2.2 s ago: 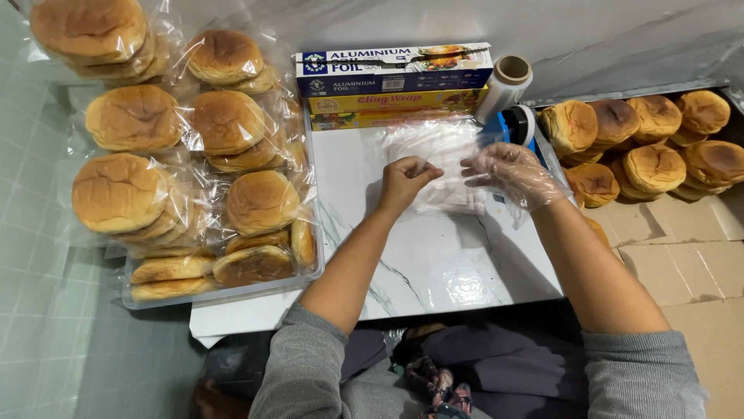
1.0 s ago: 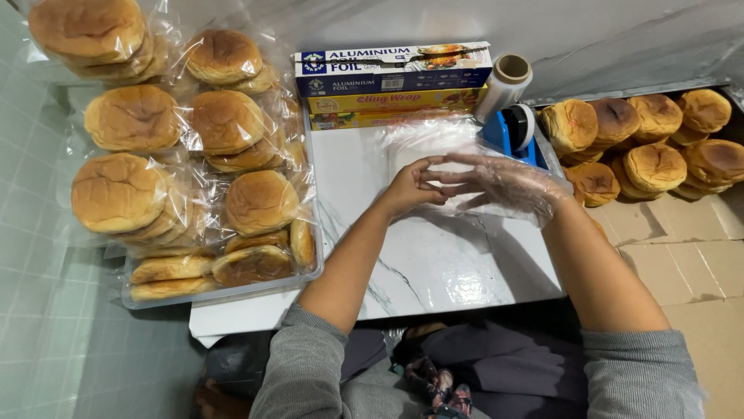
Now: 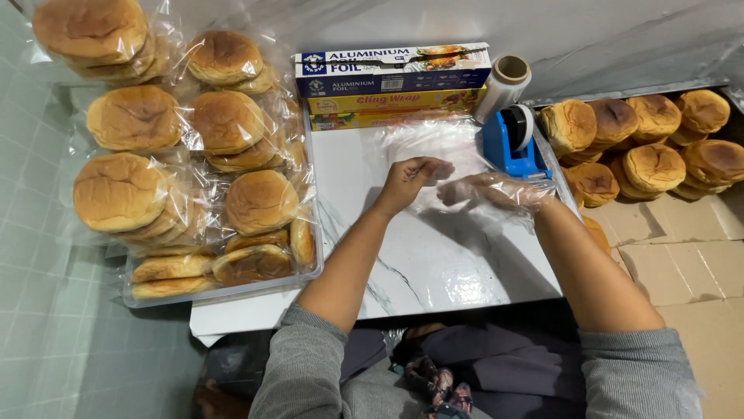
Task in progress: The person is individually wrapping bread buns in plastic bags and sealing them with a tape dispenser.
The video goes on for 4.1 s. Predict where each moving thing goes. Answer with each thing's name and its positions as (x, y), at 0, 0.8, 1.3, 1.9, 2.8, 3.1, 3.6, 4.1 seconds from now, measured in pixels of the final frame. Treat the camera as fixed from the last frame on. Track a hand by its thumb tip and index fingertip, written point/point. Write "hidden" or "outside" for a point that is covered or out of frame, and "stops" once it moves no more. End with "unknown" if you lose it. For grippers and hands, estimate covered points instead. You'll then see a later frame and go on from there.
clear plastic bag: (465, 184) (456, 162) (452, 152) (455, 140) (457, 147) (457, 150) (477, 164) (467, 185)
left hand: (437, 160)/(446, 161) (422, 146)/(444, 139) (415, 143)/(438, 133) (441, 169)/(437, 156) (407, 144)/(438, 135) (407, 141)/(437, 133) (443, 168)/(458, 161) (432, 158)/(438, 148)
right hand: (459, 183)/(443, 176) (459, 160)/(434, 179) (460, 177)/(443, 171) (478, 152)/(474, 111) (459, 156)/(425, 155) (474, 162)/(440, 159) (498, 147)/(486, 106) (452, 174)/(432, 148)

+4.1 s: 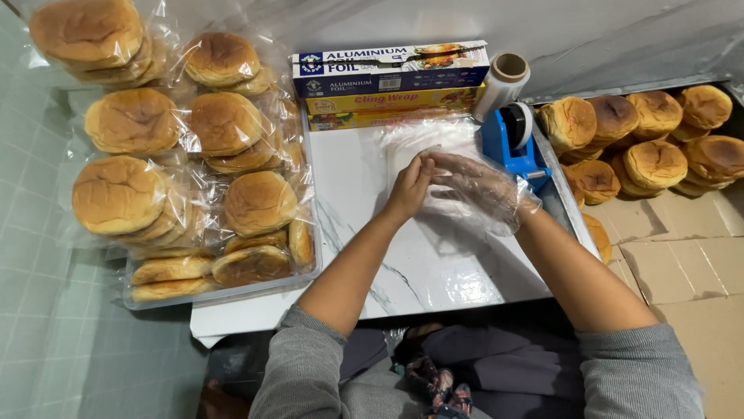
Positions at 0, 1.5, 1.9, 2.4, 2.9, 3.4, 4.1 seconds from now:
clear plastic bag: (465, 186) (429, 147) (433, 149) (439, 160) (466, 170) (459, 180) (441, 154)
round golden bread bun: (595, 236) (600, 237) (636, 201) (531, 147) (487, 171) (455, 177) (428, 154)
left hand: (429, 159)/(436, 149) (383, 146)/(392, 132) (386, 146)/(396, 135) (396, 148)/(410, 142) (420, 151)/(435, 150) (451, 190)/(439, 153) (433, 163)/(416, 148)
right hand: (449, 175)/(429, 149) (593, 238)/(596, 212) (629, 201)/(666, 193) (547, 148)/(561, 123) (487, 171)/(499, 158) (465, 176)/(469, 162) (483, 172)/(490, 158)

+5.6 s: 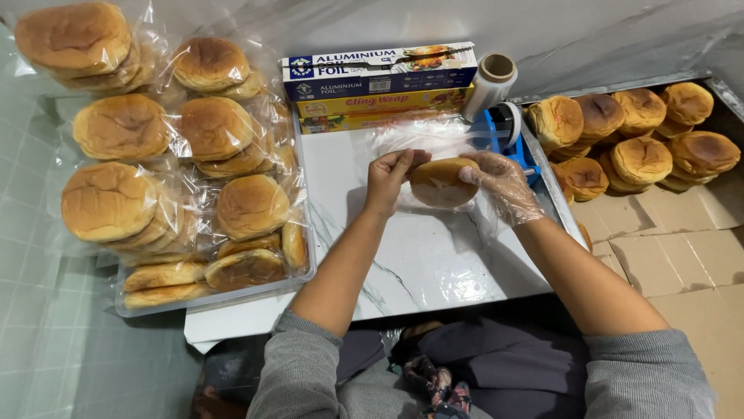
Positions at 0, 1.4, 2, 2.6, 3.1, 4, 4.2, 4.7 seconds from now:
clear plastic bag: (444, 180) (440, 167) (436, 170) (436, 170) (436, 168) (431, 167) stops
round golden bread bun: (444, 183) (440, 167) (436, 171) (435, 170) (436, 167) (431, 167) stops
left hand: (412, 147)/(423, 148) (413, 156)/(411, 161) (414, 155)/(402, 174) (406, 168)/(400, 177) (407, 171)/(412, 160) (394, 167)/(406, 159) (389, 164)/(401, 157) (406, 158)/(400, 154)
right hand: (453, 167)/(458, 152) (477, 157)/(470, 167) (477, 163)/(479, 147) (477, 181)/(478, 172) (472, 176)/(464, 172) stops

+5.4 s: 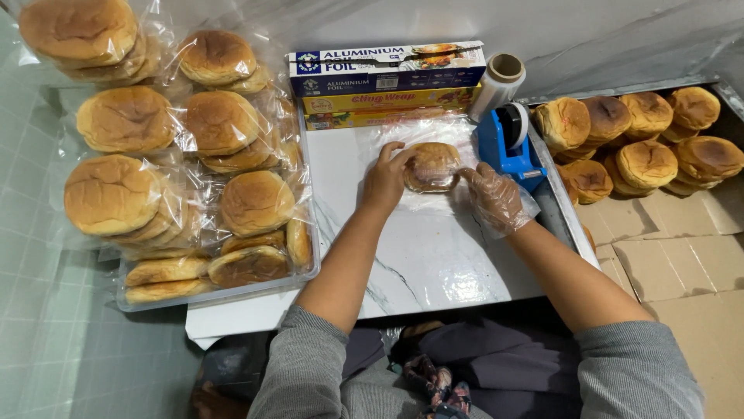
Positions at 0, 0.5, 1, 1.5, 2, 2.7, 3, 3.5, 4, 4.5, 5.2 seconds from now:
clear plastic bag: (432, 166) (431, 162) (432, 160) (436, 148) (431, 156) (436, 170) (429, 165) (429, 160) (355, 149) (69, 119) (106, 110)
round golden bread bun: (432, 166) (431, 162) (434, 160) (436, 148) (431, 156) (436, 170) (429, 162) (429, 160) (357, 149) (69, 119) (106, 110)
left hand: (400, 168)/(415, 156) (403, 168)/(417, 156) (405, 164)/(400, 138) (391, 143)/(392, 137) (428, 161)/(416, 143) (440, 175)/(432, 153) (430, 167)/(419, 148) (427, 155)/(416, 152) (338, 166)/(290, 142) (53, 117)/outside (156, 127)/(43, 94)
right hand: (471, 178)/(461, 174) (434, 194)/(424, 181) (441, 186)/(427, 170) (444, 157)/(442, 139) (448, 158)/(453, 151) (455, 139)/(457, 138) (503, 126)/(513, 114) (493, 153)/(510, 103) (491, 156)/(510, 106) stops

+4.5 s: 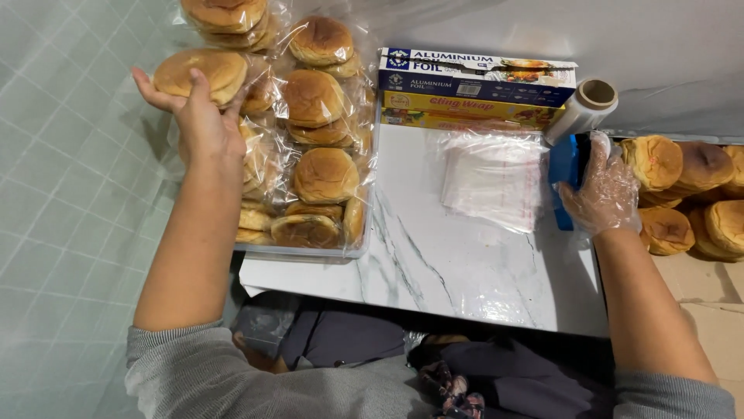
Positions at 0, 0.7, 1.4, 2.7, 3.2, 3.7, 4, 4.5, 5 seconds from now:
clear plastic bag: (201, 77) (226, 75) (227, 79) stops
round golden bread bun: (201, 77) (226, 75) (227, 79) stops
clear plastic bag: (491, 178) (491, 178) (491, 178) (497, 178) (500, 162) (519, 163) stops
left hand: (196, 72)/(133, 73) (263, 96)/(187, 53) (242, 64)/(203, 42) (497, 183)/(506, 170) (484, 155)/(494, 132) (482, 145)/(467, 131) (512, 175)/(508, 156) (506, 170)/(493, 173) (508, 173)/(505, 157)
right hand: (562, 186)/(596, 138) (560, 185)/(595, 136) (559, 183)/(594, 136) (567, 178)/(600, 136) (585, 156)/(603, 130) (560, 162)/(569, 155) (551, 169)/(563, 164) (553, 167)/(548, 167) (563, 165)/(549, 167)

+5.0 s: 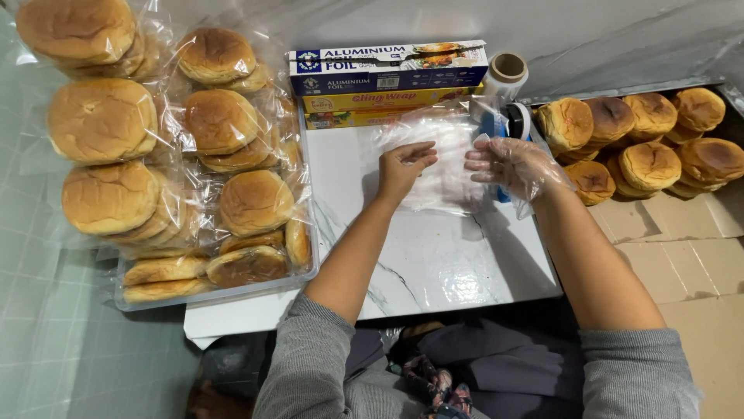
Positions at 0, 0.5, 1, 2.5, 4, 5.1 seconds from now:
clear plastic bag: (450, 151) (449, 157) (455, 157) (464, 158) (471, 181) (433, 144)
left hand: (440, 160)/(435, 145) (433, 153)/(424, 153) (441, 160)/(434, 151) (452, 183)/(449, 142) (435, 150)/(448, 148) (391, 138)/(396, 127)
right hand: (488, 143)/(476, 146) (489, 144)/(471, 145) (497, 141)/(483, 146) (474, 171)/(456, 138) (476, 149)/(439, 137) (587, 236)/(575, 218)

